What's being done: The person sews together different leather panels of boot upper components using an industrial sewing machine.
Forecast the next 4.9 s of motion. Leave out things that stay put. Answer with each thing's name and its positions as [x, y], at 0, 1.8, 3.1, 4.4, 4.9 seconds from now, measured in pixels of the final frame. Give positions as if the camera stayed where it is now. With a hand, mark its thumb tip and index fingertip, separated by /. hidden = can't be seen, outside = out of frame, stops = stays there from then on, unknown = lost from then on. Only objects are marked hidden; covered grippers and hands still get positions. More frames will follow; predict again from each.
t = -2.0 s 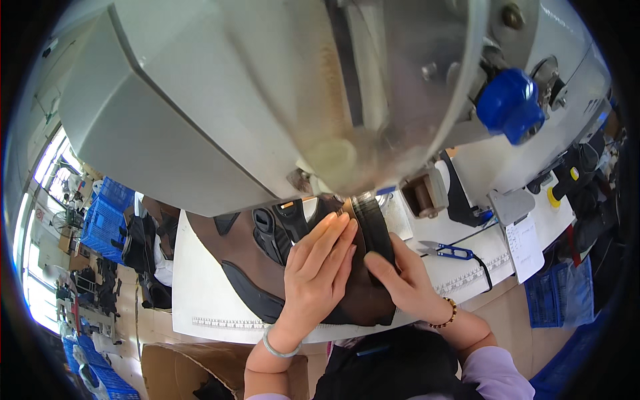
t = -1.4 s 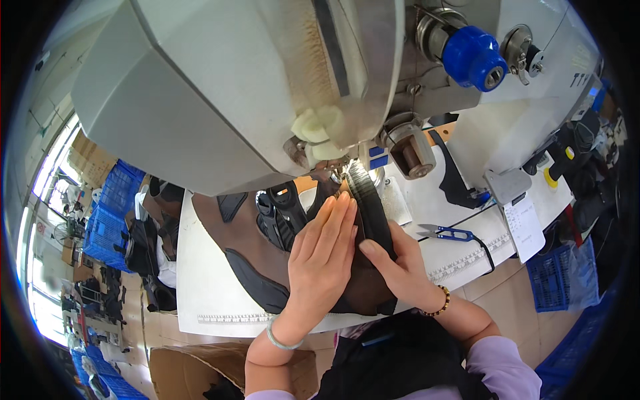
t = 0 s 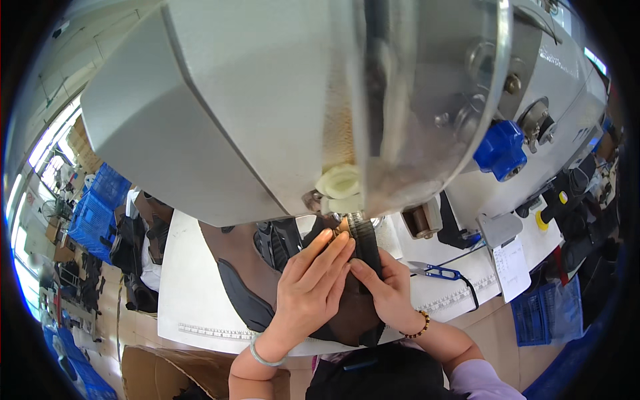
brown and black leather boot upper: [295, 275] [298, 272] [299, 284] [303, 292] [297, 302]
left hand: [341, 266]/[350, 243] [338, 282]/[346, 243] [333, 275]/[347, 243] [315, 333]/[334, 312] [308, 349]/[326, 316]
right hand: [355, 265]/[348, 254] [360, 273]/[349, 257] [359, 279]/[349, 270] [372, 356]/[379, 344] [379, 356]/[371, 348]

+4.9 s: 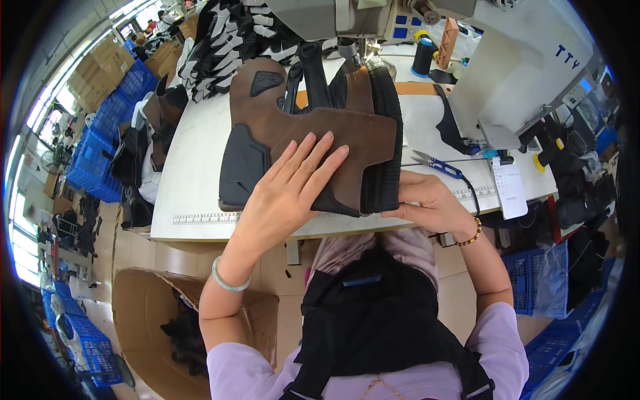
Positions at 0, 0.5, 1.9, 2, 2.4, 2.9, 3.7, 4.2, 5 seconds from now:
brown and black leather boot upper: [312, 140] [308, 135] [308, 134] [310, 132] [309, 126] [314, 121] [313, 121] [310, 130] [314, 124]
left hand: [313, 211]/[341, 148] [304, 201]/[340, 151] [330, 197]/[350, 171] [335, 203]/[355, 167] [358, 120]/[366, 85] [350, 109]/[359, 82] [357, 110]/[368, 83] unknown
right hand: [389, 216]/[381, 205] [381, 221]/[373, 209] [362, 157]/[354, 137] [364, 157]/[355, 135] [364, 156]/[356, 137] [362, 130]/[360, 109] [364, 122]/[359, 111] [368, 122]/[361, 113] [367, 127]/[360, 114]

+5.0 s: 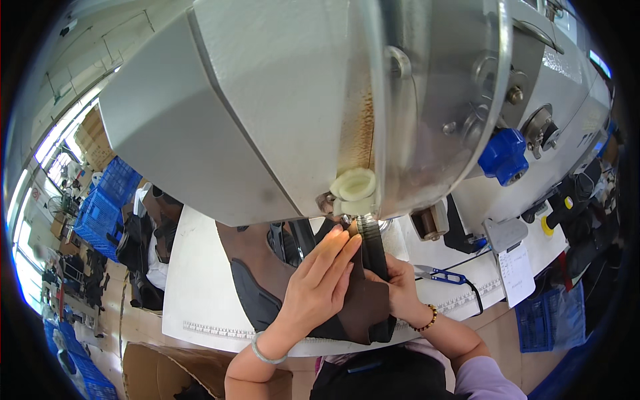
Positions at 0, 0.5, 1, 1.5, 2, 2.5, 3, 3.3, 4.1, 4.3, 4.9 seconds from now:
brown and black leather boot upper: [305, 280] [305, 276] [307, 274] [306, 274] [307, 271] [308, 269] stops
left hand: [345, 264]/[357, 241] [347, 259]/[355, 229] [342, 266]/[356, 244] [342, 268]/[356, 245] [342, 263]/[352, 236] [346, 271]/[358, 246] [343, 273]/[355, 247] [349, 269]/[358, 241] [374, 287]/[370, 257] stops
right hand: [361, 274]/[354, 257] [361, 266]/[355, 251] [366, 278]/[358, 251] [368, 279]/[359, 255] [366, 270]/[358, 248] [369, 266]/[361, 247] [368, 271]/[362, 250] [368, 266]/[361, 245] [365, 273]/[356, 252] stops

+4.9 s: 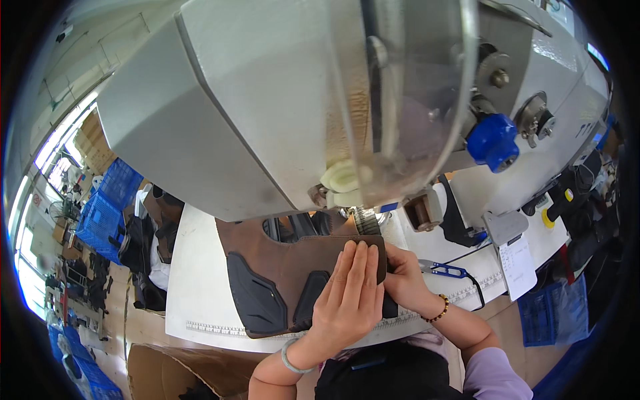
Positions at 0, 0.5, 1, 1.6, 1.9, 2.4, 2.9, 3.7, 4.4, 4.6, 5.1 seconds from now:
brown and black leather boot upper: [302, 262] [300, 257] [303, 257] [298, 260] [293, 253] [292, 249] [289, 243] [295, 227] [297, 231] [300, 232] [306, 230]
left hand: [368, 278]/[372, 250] [369, 273]/[367, 238] [366, 272]/[368, 240] [369, 268]/[365, 242] [365, 273]/[361, 231] [360, 269]/[362, 232] [350, 260]/[356, 234] [324, 254]/[343, 230] [331, 248]/[341, 229] [331, 246]/[343, 230] [328, 238]/[339, 226]
right hand: [367, 272]/[357, 246] [365, 270]/[355, 242] [362, 268]/[355, 241] [368, 269]/[360, 242] [363, 264]/[357, 247] [356, 264]/[353, 242] [343, 263]/[341, 248] [315, 260]/[321, 239] [359, 282]/[344, 267] [401, 219]/[387, 207] [393, 212]/[385, 206]

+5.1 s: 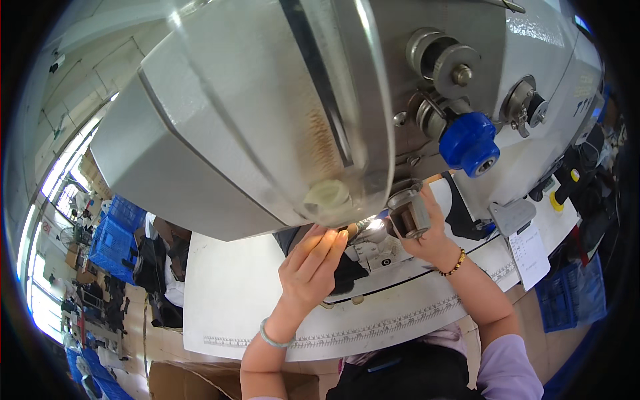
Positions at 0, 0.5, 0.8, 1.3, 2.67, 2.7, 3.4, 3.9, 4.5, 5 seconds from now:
brown and black leather boot upper: [310, 242] [311, 242] [313, 242] [315, 240] [306, 268] [307, 267] [300, 271] [305, 266] [297, 263] [298, 261]
left hand: [333, 247]/[342, 235] [329, 242]/[339, 234] [327, 239]/[337, 228] [314, 248]/[324, 225] [352, 289]/[339, 257] [343, 295]/[333, 263] [315, 313]/[326, 279] [315, 310]/[319, 276] stops
right hand: [395, 216]/[385, 211] [398, 215]/[384, 216] [396, 215]/[385, 214] [388, 215]/[380, 204] [375, 314]/[369, 296] [377, 311]/[371, 294] [376, 299]/[373, 292] [367, 293]/[355, 287] [359, 292]/[344, 289] [366, 303]/[335, 290]

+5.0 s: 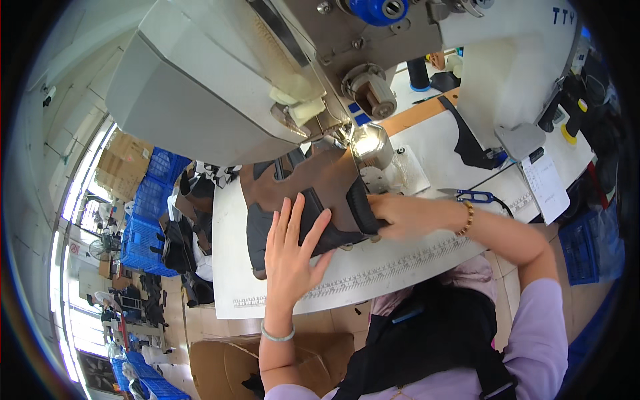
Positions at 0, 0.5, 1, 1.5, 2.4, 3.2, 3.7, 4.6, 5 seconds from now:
left hand: [326, 249]/[325, 210] [347, 188]/[337, 161] [348, 191]/[352, 174] [360, 193]/[354, 172] [352, 184]/[345, 165] [347, 176]/[344, 162] [333, 170]/[318, 151] [326, 163]/[308, 132] [321, 161]/[308, 138]
right hand: [379, 235]/[346, 224] [356, 181]/[363, 189] [363, 197]/[372, 197] [365, 200]/[378, 199] [360, 197]/[369, 196] [356, 189]/[365, 192] [355, 195]/[372, 203] [356, 192]/[381, 203] [349, 191]/[373, 201]

